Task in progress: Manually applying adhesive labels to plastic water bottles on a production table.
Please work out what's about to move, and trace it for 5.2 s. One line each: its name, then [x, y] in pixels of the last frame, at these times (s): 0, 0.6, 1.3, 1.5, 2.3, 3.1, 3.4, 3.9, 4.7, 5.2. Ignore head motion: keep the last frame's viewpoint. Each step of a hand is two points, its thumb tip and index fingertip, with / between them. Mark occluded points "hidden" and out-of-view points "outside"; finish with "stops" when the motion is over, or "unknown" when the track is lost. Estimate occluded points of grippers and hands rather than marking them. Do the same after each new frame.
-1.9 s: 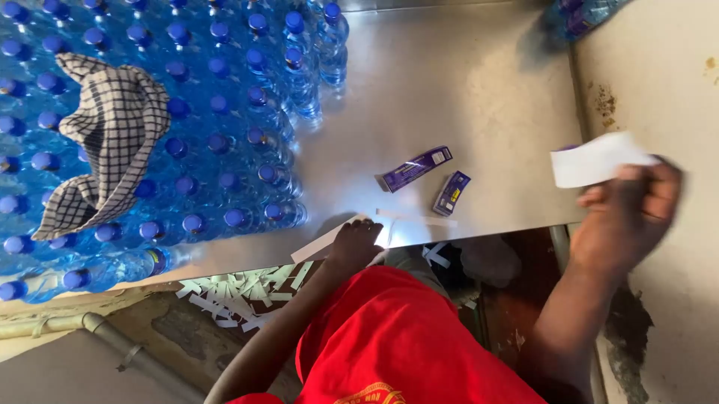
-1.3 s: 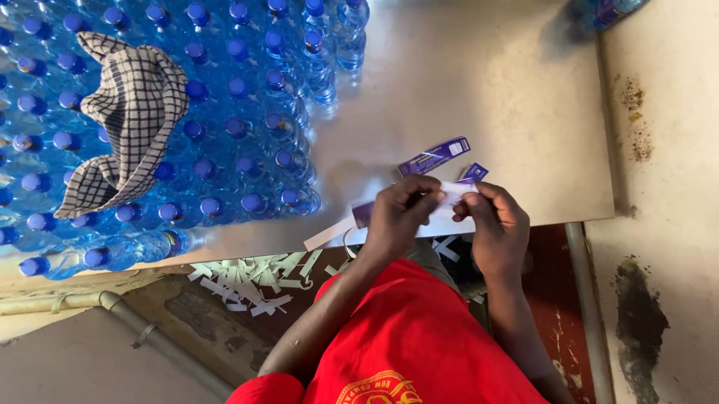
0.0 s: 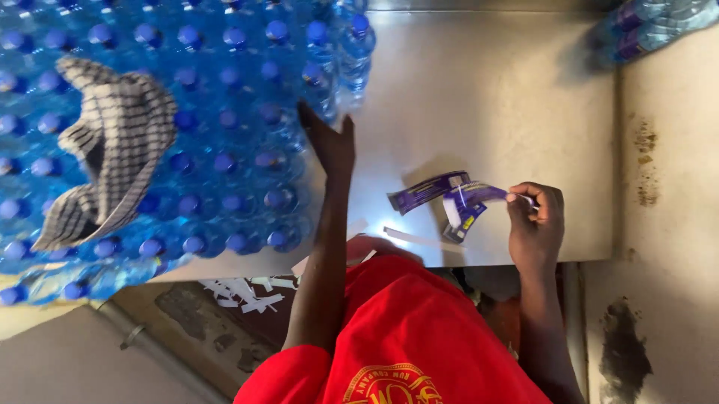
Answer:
clear water bottle with blue cap: [321, 103] [362, 114] [387, 122] [387, 122] [387, 122] [387, 122] [387, 122] [382, 128] [374, 126] [366, 142]
purple adhesive label: [477, 196] [455, 143] [394, 146] [393, 152] [385, 152] [384, 154] [382, 153] [378, 152] [372, 153] [360, 170]
left hand: [349, 120]/[303, 102] [380, 129]/[351, 122] [360, 129]/[361, 131] [364, 154]/[365, 152] [362, 150]/[360, 153] [361, 156]/[355, 160] [362, 159]/[357, 163] [375, 162]/[357, 152] [353, 166]/[351, 163] [342, 173]/[350, 170]
right hand: [513, 196]/[515, 190] [482, 139]/[491, 136] [410, 148]/[418, 147] [413, 151]/[421, 151] [418, 151]/[417, 156] [416, 148]/[416, 154] [409, 151]/[412, 152] [396, 159]/[403, 156] [388, 137]/[388, 141] [381, 177]/[370, 160]

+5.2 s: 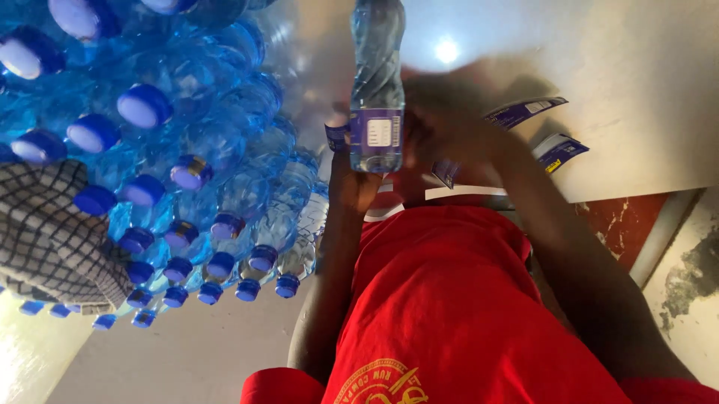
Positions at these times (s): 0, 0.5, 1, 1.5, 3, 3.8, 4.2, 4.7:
clear water bottle with blue cap: [377, 81] [412, 130] [490, 391] outside outside outside stops
purple adhesive label: [374, 131] [390, 187] [409, 346] [435, 402] outside outside stops
purple adhesive label: hidden hidden hidden hidden [483, 147] [483, 147] [481, 151] [493, 301]
left hand: [349, 136]/[361, 123] [392, 180]/[375, 162] [419, 357]/[389, 298] outside/[418, 396] [404, 224]/[430, 186] [415, 163]/[421, 149] [420, 203]/[422, 180] [529, 309]/[544, 268]
right hand: [405, 166]/[387, 123] [419, 90]/[389, 60] [620, 391]/[452, 306] outside outside [626, 40]/[636, 5] [559, 104]/[557, 96] [560, 288]/[563, 288]

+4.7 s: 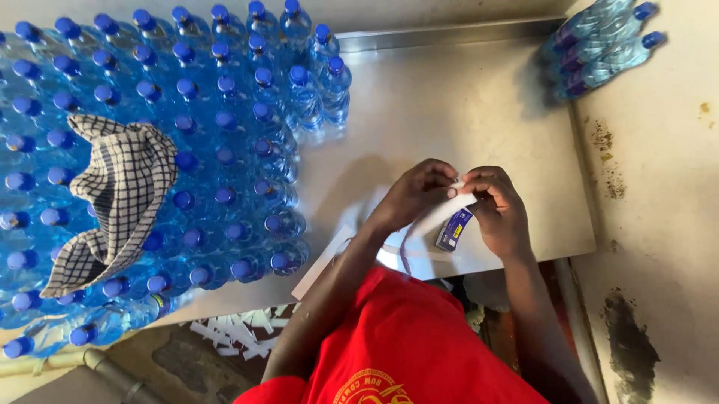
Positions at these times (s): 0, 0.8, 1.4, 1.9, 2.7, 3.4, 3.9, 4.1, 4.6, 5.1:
clear water bottle with blue cap: [335, 92] [335, 92] [335, 92] [335, 92] [335, 92] [363, 145] [356, 162] stops
purple adhesive label: [438, 213] [464, 217] [463, 253] [416, 248] [437, 169] [420, 161] [366, 166] [362, 182] stops
left hand: [452, 191]/[452, 174] [421, 207]/[417, 203] [438, 286]/[434, 251] [343, 240]/[353, 239] [442, 203]/[420, 173] [377, 133]/[354, 142] [363, 182]/[339, 169] [340, 185]/[338, 182] [341, 182]/[343, 187] [342, 183]/[343, 186]
right hand: [466, 194]/[465, 186] [491, 223]/[496, 223] [493, 271]/[491, 264] [459, 255]/[462, 246] [461, 191]/[474, 185] [449, 146]/[456, 145] [381, 162]/[385, 161] [388, 170]/[388, 171] [387, 166]/[387, 168] [388, 164]/[389, 168]

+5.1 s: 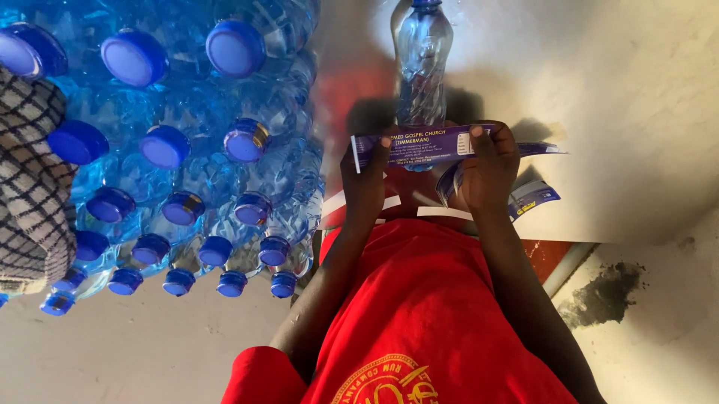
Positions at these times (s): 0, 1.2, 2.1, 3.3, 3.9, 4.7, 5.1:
clear water bottle with blue cap: [421, 81] [405, 86] [379, 95] outside outside outside outside
purple adhesive label: [418, 146] [394, 140] [377, 148] outside outside outside outside
left hand: [385, 139]/[386, 136] [359, 121]/[359, 117] [351, 125]/[369, 126] [498, 323]/[463, 271] [500, 399]/[504, 337] [550, 353]/[555, 300] [481, 232]/[482, 194]
right hand: [475, 123]/[474, 124] [434, 125]/[437, 117] [392, 179]/[398, 110] outside/[592, 238] outside [614, 339]/[609, 267] outside

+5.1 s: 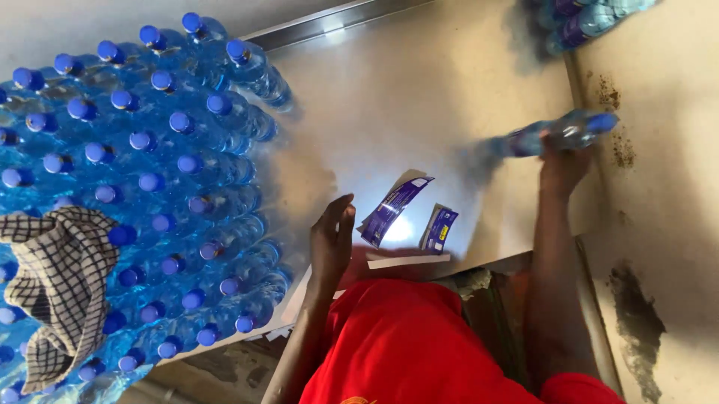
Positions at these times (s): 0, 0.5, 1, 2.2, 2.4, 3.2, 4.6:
clear water bottle with blue cap: [550, 136] [600, 58] [614, 52] stops
purple adhesive label: [524, 141] [577, 67] stops
purple adhesive label: [395, 208] [395, 208] [390, 206] [418, 386] [449, 352] outside [411, 241]
left hand: [349, 209]/[352, 196] [345, 226]/[350, 219] [359, 226]/[356, 219] [423, 291]/[410, 267] [392, 270]/[387, 273] [434, 333]/[437, 325] [283, 119]/[226, 121]
right hand: [544, 133]/[566, 132] [614, 45]/[629, 59] [439, 184]/[444, 164] [420, 293]/[421, 289] [490, 278]/[493, 275] [440, 341]/[442, 309] [440, 213]/[444, 208]

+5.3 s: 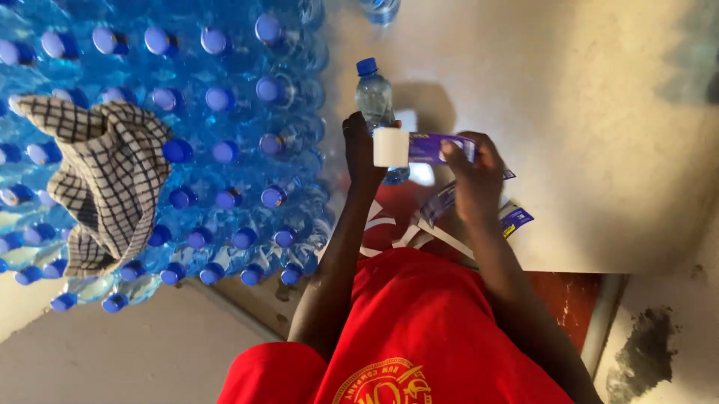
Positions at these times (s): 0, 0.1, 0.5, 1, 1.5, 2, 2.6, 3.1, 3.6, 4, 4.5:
clear water bottle with blue cap: [380, 118] [382, 125] [379, 134] [379, 134] [379, 134] [379, 134] [379, 134] [379, 134] [375, 140] [371, 140] [364, 146]
purple adhesive label: [425, 148] [408, 140] [383, 173] [384, 174] [388, 175] [389, 178] [386, 176] [382, 175] [376, 174] [372, 175] [367, 176]
left hand: [379, 135]/[369, 114] [387, 148]/[371, 124] [357, 171]/[357, 167] [366, 174]/[360, 171] [366, 170]/[357, 168] [367, 175]/[358, 172] [369, 170]/[358, 169] [365, 169]/[354, 169] [376, 183]/[353, 172] [371, 180]/[353, 165] [356, 182]/[353, 169]
right hand: [445, 145]/[454, 141] [425, 141]/[433, 137] [405, 166]/[410, 163] [409, 151]/[412, 161] [421, 155]/[425, 164] [427, 157]/[432, 166] [422, 155]/[427, 165] [412, 155]/[417, 163] [391, 176]/[406, 155] [394, 150]/[392, 145] [382, 142]/[368, 148]

